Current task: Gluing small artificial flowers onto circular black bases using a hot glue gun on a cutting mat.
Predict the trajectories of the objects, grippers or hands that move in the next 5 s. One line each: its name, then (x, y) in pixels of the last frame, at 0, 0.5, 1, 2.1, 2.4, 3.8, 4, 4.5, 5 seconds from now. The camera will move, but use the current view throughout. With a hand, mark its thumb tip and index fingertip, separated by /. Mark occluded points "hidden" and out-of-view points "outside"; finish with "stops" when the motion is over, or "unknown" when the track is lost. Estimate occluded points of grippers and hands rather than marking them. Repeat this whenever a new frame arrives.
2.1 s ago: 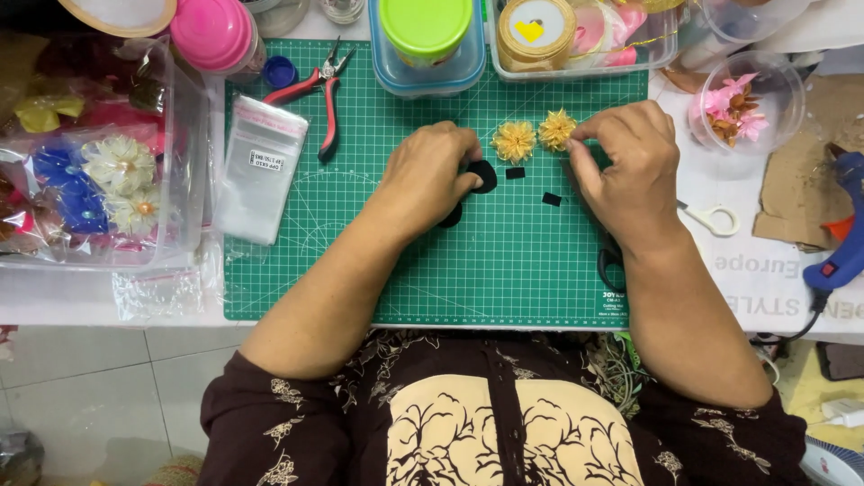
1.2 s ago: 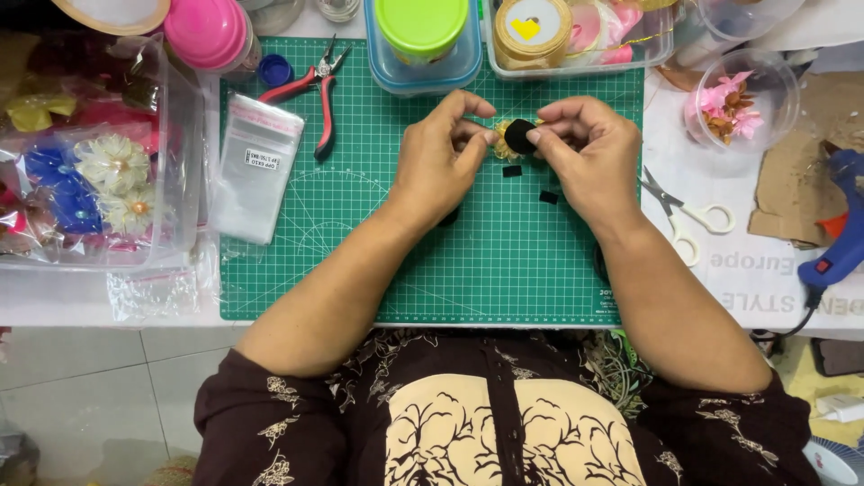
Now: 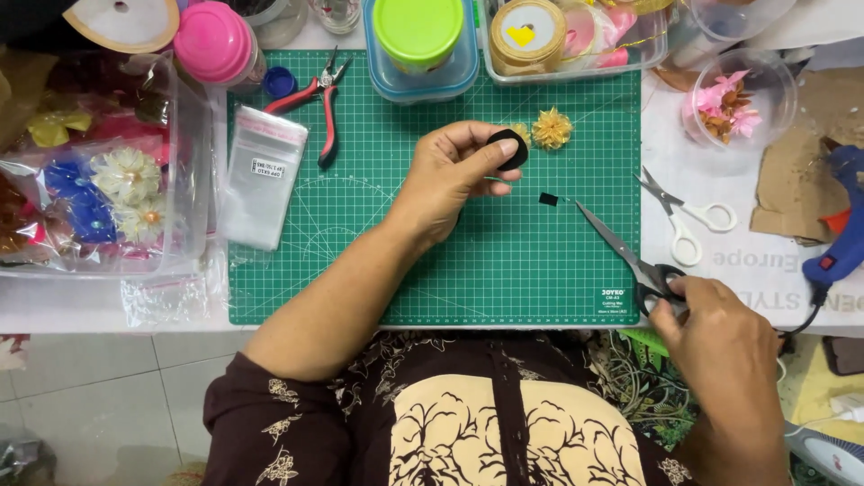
black felt circle: (508, 150) (526, 177) (538, 212) (532, 212) (532, 212) (527, 205) (527, 205) (527, 217) (524, 214)
large black-handled scissors: (636, 265) (647, 249) (573, 256) (563, 253) (564, 253) (569, 256) stops
left hand: (512, 147)/(514, 139) (533, 177)/(529, 120) (547, 205)/(531, 120) (541, 206)/(529, 123) (542, 207)/(529, 124) (537, 198)/(521, 115) (537, 198)/(521, 115) (541, 214)/(531, 127) (536, 212)/(527, 124)
right hand: (662, 305)/(677, 286) (640, 300)/(630, 281) (570, 303)/(563, 282) (563, 302)/(557, 279) (563, 299)/(561, 282) (566, 302)/(573, 291) (569, 302)/(576, 292) (567, 307)/(569, 293) (569, 304)/(574, 298)

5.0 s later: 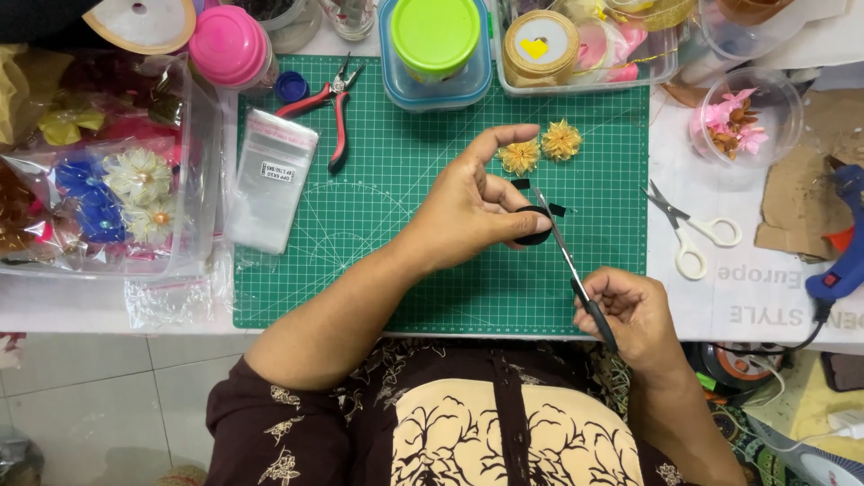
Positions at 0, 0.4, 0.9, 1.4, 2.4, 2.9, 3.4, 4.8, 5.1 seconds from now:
large black-handled scissors: (574, 271) (574, 272) (577, 278) (573, 274) (576, 278) (572, 276) (575, 278) (579, 286) (580, 289)
right hand: (573, 315)/(579, 309) (577, 315)/(582, 311) (577, 320)/(586, 318) (572, 316)/(577, 310) (576, 323)/(585, 319) (565, 321)/(576, 310) (571, 324)/(583, 317) (572, 330)/(587, 322) (576, 330)/(590, 325)

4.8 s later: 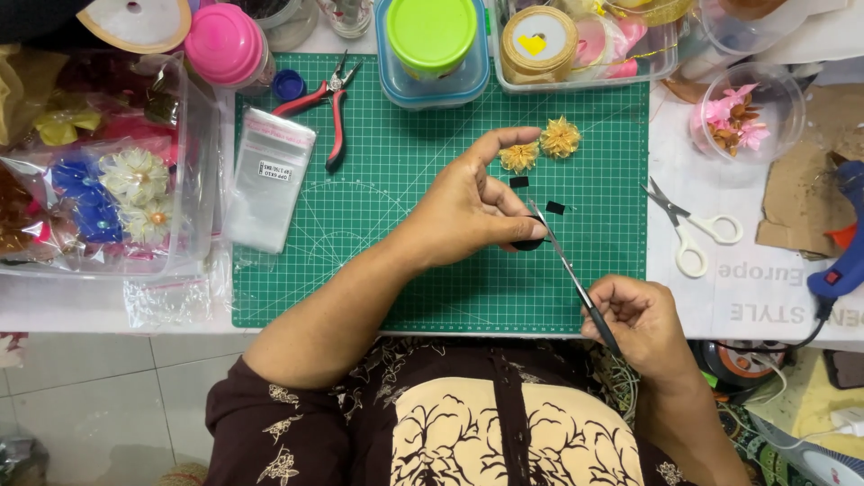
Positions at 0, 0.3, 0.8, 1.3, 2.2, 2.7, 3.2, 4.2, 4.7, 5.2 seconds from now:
black felt circle: (528, 232) (525, 233) (525, 233) (523, 213) (506, 232) stops
large black-handled scissors: (578, 283) (579, 287) (581, 289) (590, 288) (613, 258) (586, 270) (602, 274) stops
small black felt rectangle: (555, 207) (555, 207) (555, 207) (555, 207) (573, 203) (548, 207) (574, 195) stops
thin black felt offcut: hidden hidden hidden hidden (560, 191) (527, 204) (537, 215) hidden hidden hidden
left hand: (542, 237)/(539, 138) (542, 236)/(539, 136) (543, 232)/(539, 142) (528, 203)/(526, 122) (457, 230)/(464, 200) (469, 224)/(456, 202) (520, 213)/(513, 210) unknown
right hand: (571, 328)/(586, 320) (575, 328)/(589, 323) (575, 325)/(592, 324) (589, 328)/(603, 326) (621, 297)/(628, 304) (603, 309)/(624, 323) (614, 313)/(632, 327) (615, 313)/(637, 327) (621, 314)/(645, 330) (618, 313)/(638, 327)

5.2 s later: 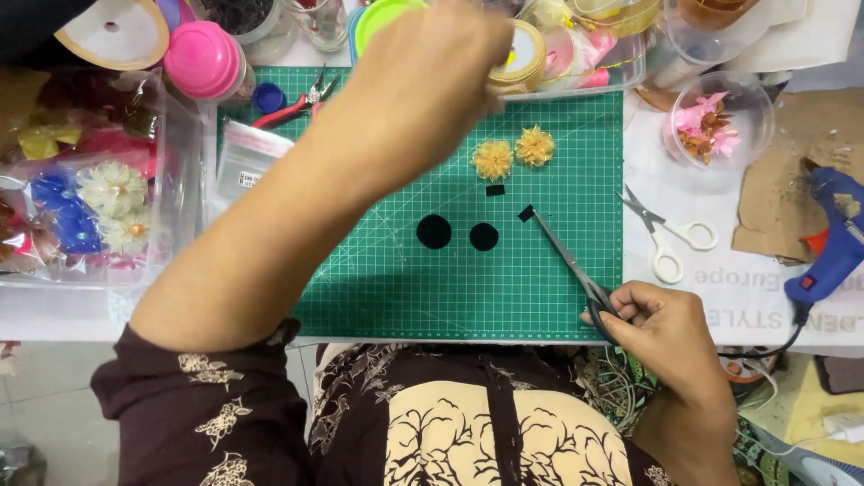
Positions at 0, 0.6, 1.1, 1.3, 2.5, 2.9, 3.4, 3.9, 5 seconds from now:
black felt circle: (433, 231) (435, 234) (475, 219) (488, 218) (499, 223) (498, 223) (495, 222) (497, 226) (494, 231)
large black-handled scissors: (585, 281) (558, 286) (533, 271) (524, 273) (532, 271) (532, 271) (535, 278) (537, 281) (538, 285)
left hand: (480, 153)/(462, 123) (431, 235)/(427, 221) (474, 219)/(454, 191) (492, 216)/(465, 188) (500, 222)/(473, 193) stops
right hand: (596, 316)/(615, 330) (570, 325)/(589, 330) (524, 335)/(523, 299) (514, 326)/(516, 294) (523, 322)/(525, 305) (523, 320)/(528, 306) (522, 323)/(531, 314) (526, 328)/(532, 313) (527, 331)/(539, 323)

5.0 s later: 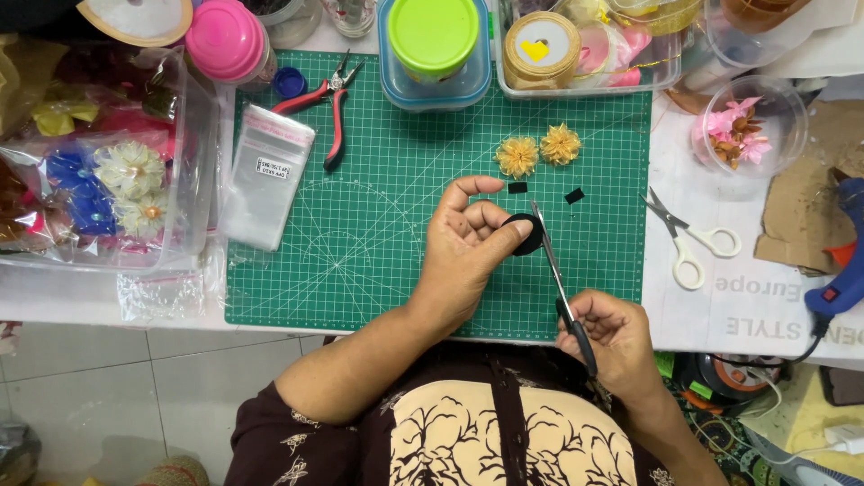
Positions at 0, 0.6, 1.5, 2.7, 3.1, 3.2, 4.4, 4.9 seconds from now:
left hand: (524, 225)/(498, 187) (532, 236)/(510, 189) (533, 243)/(514, 191) (524, 234)/(495, 189) (530, 243)/(504, 194) stops

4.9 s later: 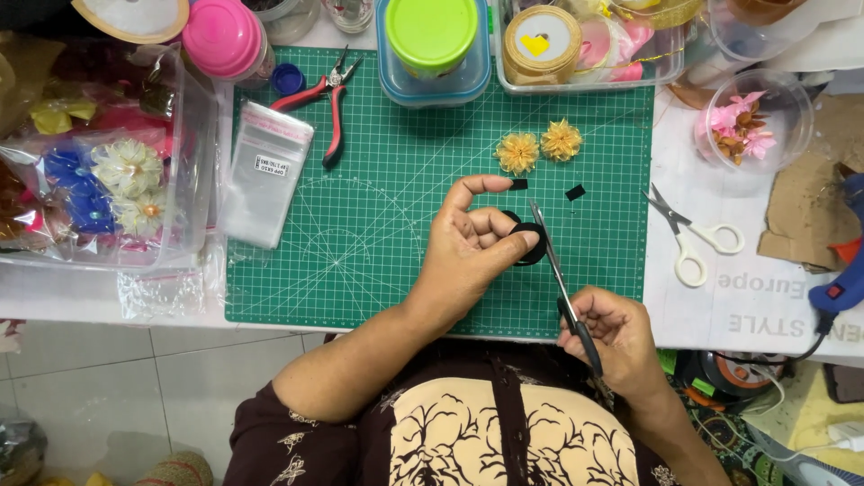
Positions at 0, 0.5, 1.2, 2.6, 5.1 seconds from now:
black felt circle: (527, 242) (520, 236) (523, 245) (511, 236) (444, 226)
large black-handled scissors: (564, 294) (561, 298) (563, 298) (560, 301) (642, 209)
left hand: (528, 237)/(505, 186) (520, 230)/(495, 180) (526, 241)/(507, 187) (516, 232)/(494, 179) (461, 72)/(467, 51)
right hand: (554, 340)/(563, 327) (549, 338)/(561, 328) (552, 340)/(562, 329) (550, 335)/(567, 334) (610, 251)/(613, 247)

